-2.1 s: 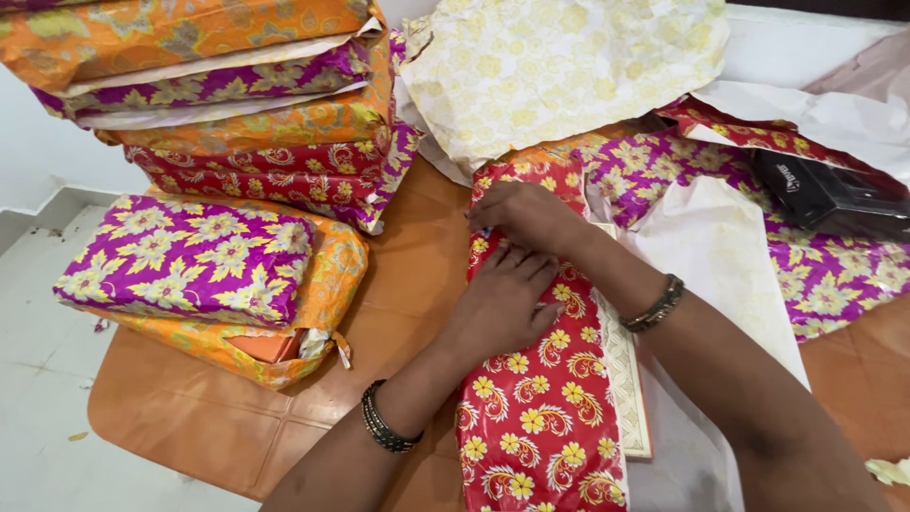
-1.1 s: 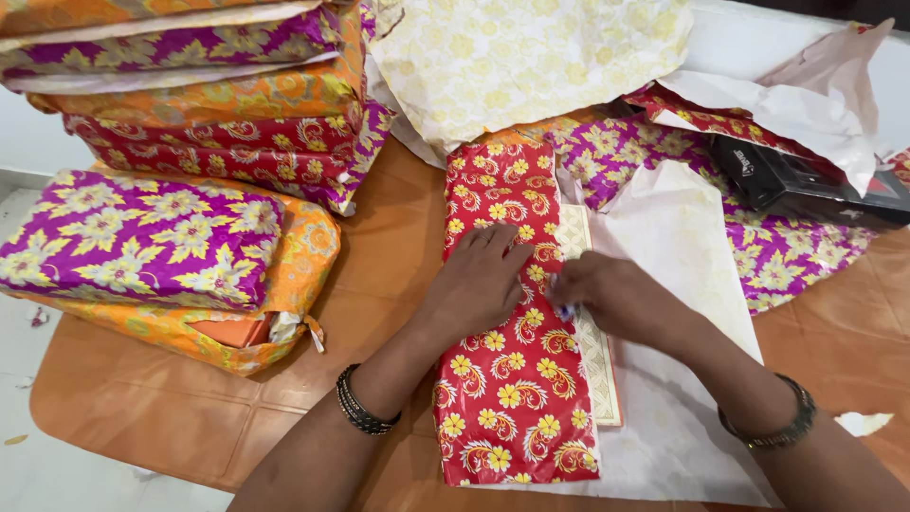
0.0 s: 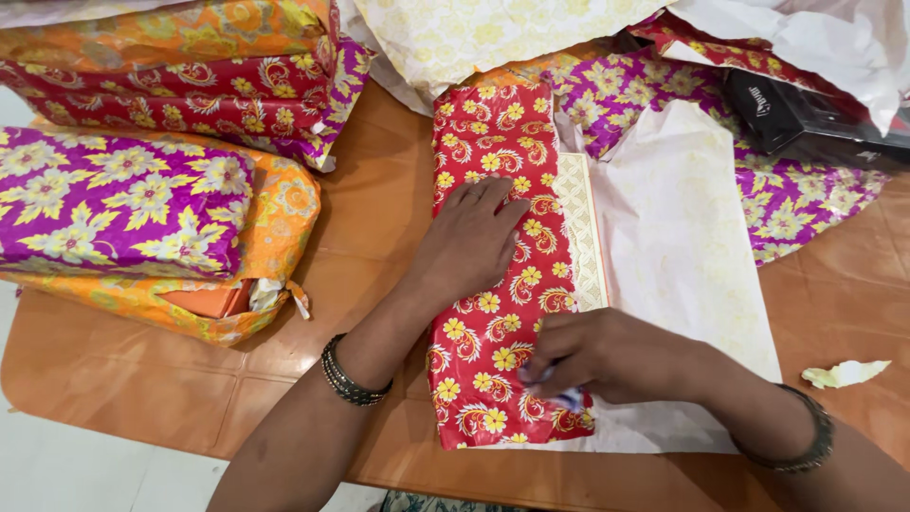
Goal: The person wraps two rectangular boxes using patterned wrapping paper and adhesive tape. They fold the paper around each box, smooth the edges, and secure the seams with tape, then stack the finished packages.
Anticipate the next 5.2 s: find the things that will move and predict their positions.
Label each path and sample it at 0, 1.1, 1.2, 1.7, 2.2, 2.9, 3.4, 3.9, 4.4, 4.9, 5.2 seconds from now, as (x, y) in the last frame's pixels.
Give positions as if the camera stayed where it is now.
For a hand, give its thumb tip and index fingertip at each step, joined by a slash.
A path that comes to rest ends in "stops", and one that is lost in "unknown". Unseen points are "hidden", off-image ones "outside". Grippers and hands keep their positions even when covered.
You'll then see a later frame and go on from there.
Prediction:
box in red floral wrapping paper: (515, 277) (526, 279) (528, 278) (527, 292) (529, 291) (521, 280) (526, 281) stops
small blue glue packet: (557, 390) (812, 253) (838, 239) (838, 239) (838, 239) (838, 239) (838, 239) (808, 212) (653, 151) (620, 127) (512, 150)
left hand: (511, 238)/(521, 201) (513, 236)/(524, 200) (513, 236)/(524, 199) (484, 188)/(476, 131) (497, 209)/(496, 172) (487, 227)/(496, 182) (489, 225)/(501, 185) (515, 237)/(505, 177) (514, 237)/(511, 195) (514, 237)/(508, 191) (516, 239)/(504, 191)
right hand: (576, 391)/(538, 391) (745, 190)/(715, 152) (693, 199)/(697, 142) (504, 221)/(515, 157) (504, 267)/(501, 258) (559, 166)/(555, 139) (752, 211)/(763, 190) (742, 201)/(744, 180) (578, 179)/(578, 150) (553, 153)/(549, 142) (500, 152)/(479, 149)

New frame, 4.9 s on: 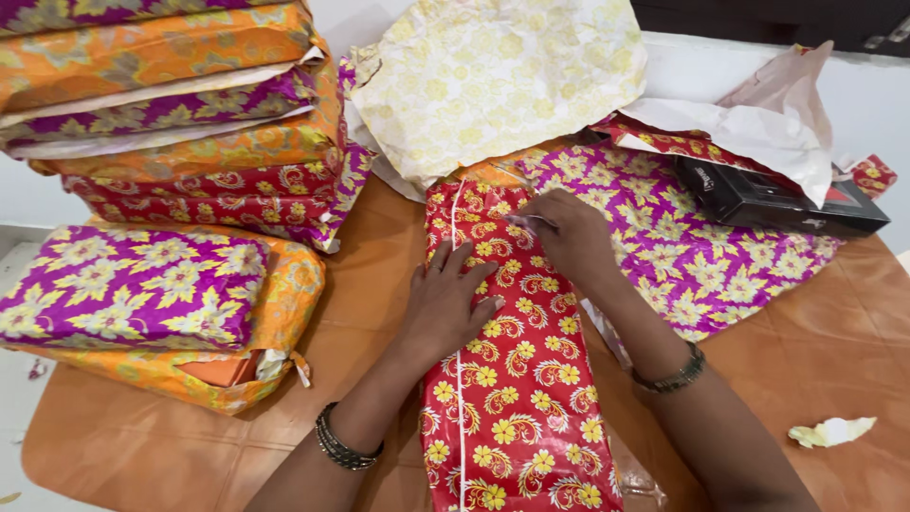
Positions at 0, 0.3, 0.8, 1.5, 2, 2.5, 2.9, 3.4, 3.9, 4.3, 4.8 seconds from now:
small blue glue packet: (529, 223) (469, 237) (560, 245) (571, 361) (569, 427) (528, 449) (434, 451) (521, 460) (548, 312) (558, 302) (549, 277)
right hand: (527, 230)/(522, 221) (483, 231)/(464, 229) (577, 247)/(554, 241) (586, 376)/(569, 368) (599, 453)/(584, 437) (553, 476)/(528, 449) (463, 478)/(436, 452) (549, 461)/(526, 460) (569, 321)/(550, 324) (573, 307)/(548, 305) (562, 291)/(540, 287)

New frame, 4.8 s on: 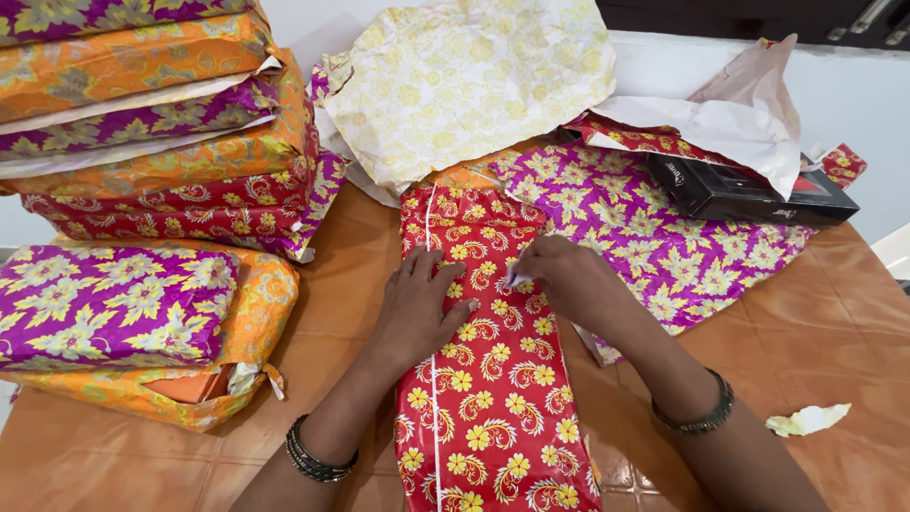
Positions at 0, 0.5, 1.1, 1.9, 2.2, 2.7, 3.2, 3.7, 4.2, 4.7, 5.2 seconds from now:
small blue glue packet: (518, 277) (470, 248) (521, 242) (540, 247) (529, 258) (579, 260) (633, 261) stops
left hand: (472, 308)/(458, 266) (472, 306)/(458, 266) (470, 307)/(459, 268) (470, 307)/(459, 265) (470, 307)/(458, 265) (470, 307)/(459, 265) (468, 306)/(455, 264) (449, 253)/(448, 230) (433, 216)/(423, 216) (411, 214)/(396, 218) (399, 213)/(390, 201)
right hand: (539, 290)/(516, 288) (489, 251)/(469, 248) (529, 233)/(507, 235) (548, 245)/(533, 243) (543, 255)/(526, 253) (599, 222)/(587, 221) (461, 272)/(459, 226) (456, 252)/(468, 238) (457, 251)/(464, 230) stops

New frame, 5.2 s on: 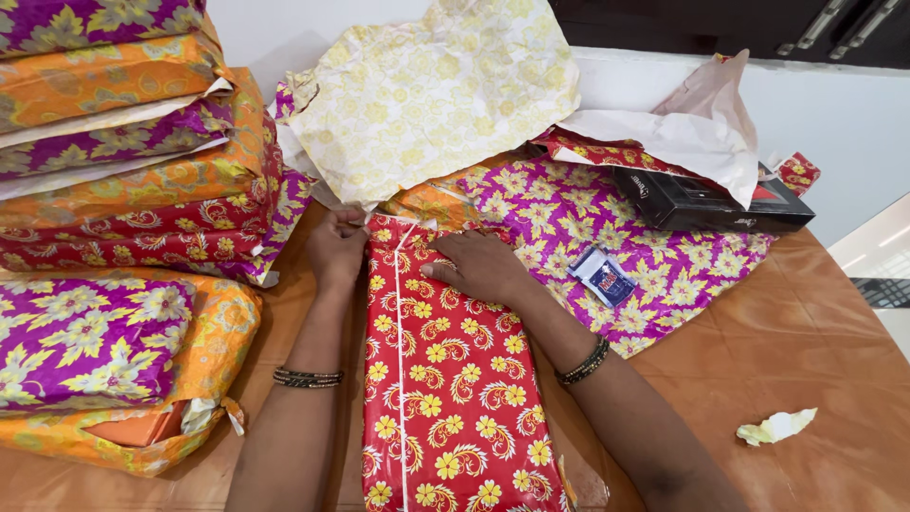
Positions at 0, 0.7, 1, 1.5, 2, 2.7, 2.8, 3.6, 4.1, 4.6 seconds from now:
left hand: (368, 229)/(359, 217) (363, 223)/(349, 209) (362, 222)/(349, 205) (377, 225)/(362, 216) (366, 218)/(357, 209) (394, 236)/(388, 220) (400, 239)/(389, 221) (364, 226)/(361, 227) (369, 221)/(368, 216) (362, 218)/(359, 215)

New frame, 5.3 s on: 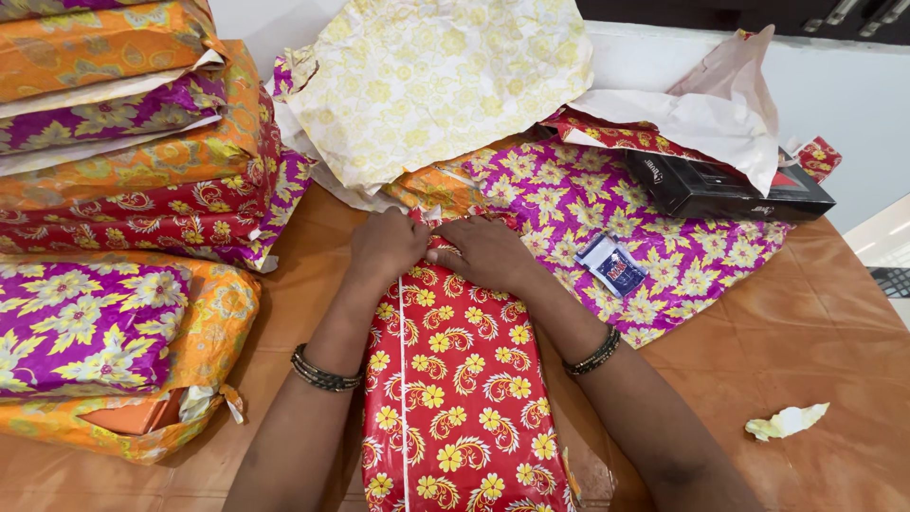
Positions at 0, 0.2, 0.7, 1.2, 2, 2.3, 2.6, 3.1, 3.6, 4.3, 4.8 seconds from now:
box in red floral wrapping paper: (455, 358) (456, 358) (458, 360) (457, 359) (458, 361) (458, 361) (456, 363) (456, 367) (453, 374) (477, 400) (429, 356)
left hand: (423, 227)/(406, 235) (426, 227)/(406, 235) (426, 230)/(409, 243) (425, 230)/(412, 242) (423, 226)/(409, 226) (421, 227)/(412, 220) (420, 223)/(413, 220) (429, 236)/(418, 236) (425, 268)/(421, 259) (392, 349)/(358, 347) outside/(461, 491)
right hand: (432, 256)/(439, 236) (464, 216)/(467, 201) (496, 222)/(517, 213) (491, 223)/(501, 218) (483, 227)/(485, 228) (481, 225)/(484, 209) (479, 226)/(478, 229) (493, 250)/(482, 241) (489, 273)/(485, 232) (400, 301)/(375, 277) (399, 480)/(353, 499)

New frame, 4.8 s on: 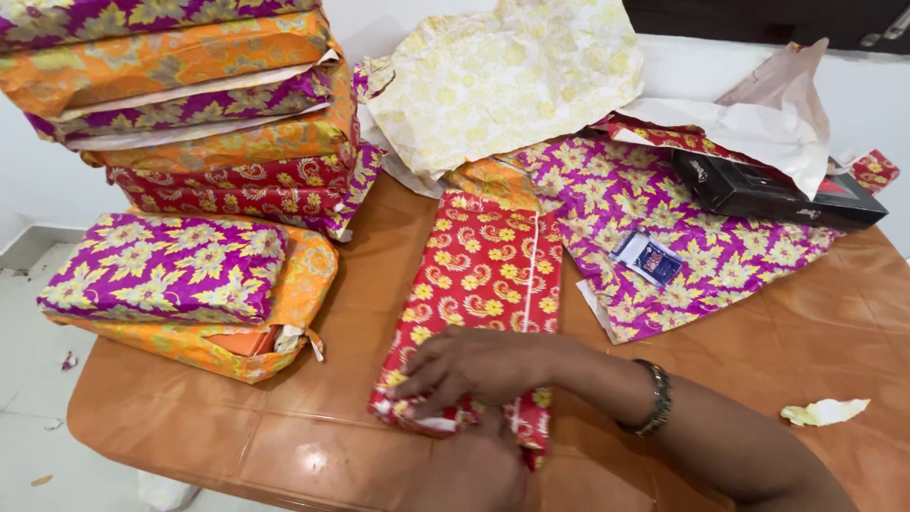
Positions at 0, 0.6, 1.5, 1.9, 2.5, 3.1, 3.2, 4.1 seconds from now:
box in red floral wrapping paper: (481, 313) (502, 298) (503, 309) (502, 312) (510, 323) stops
left hand: (512, 468)/(498, 439) (573, 435)/(566, 431) (440, 183)/(435, 178) (442, 207)/(432, 209) (482, 202)/(459, 218) (500, 214)/(499, 202) (487, 203)/(491, 189) (509, 227)/(502, 211)
right hand: (450, 409)/(411, 418) (456, 426)/(443, 414) (460, 411)/(437, 408) (458, 416)/(438, 410) (478, 354)/(464, 329) (526, 224)/(527, 197) (525, 218)/(526, 192) (543, 208)/(560, 206)

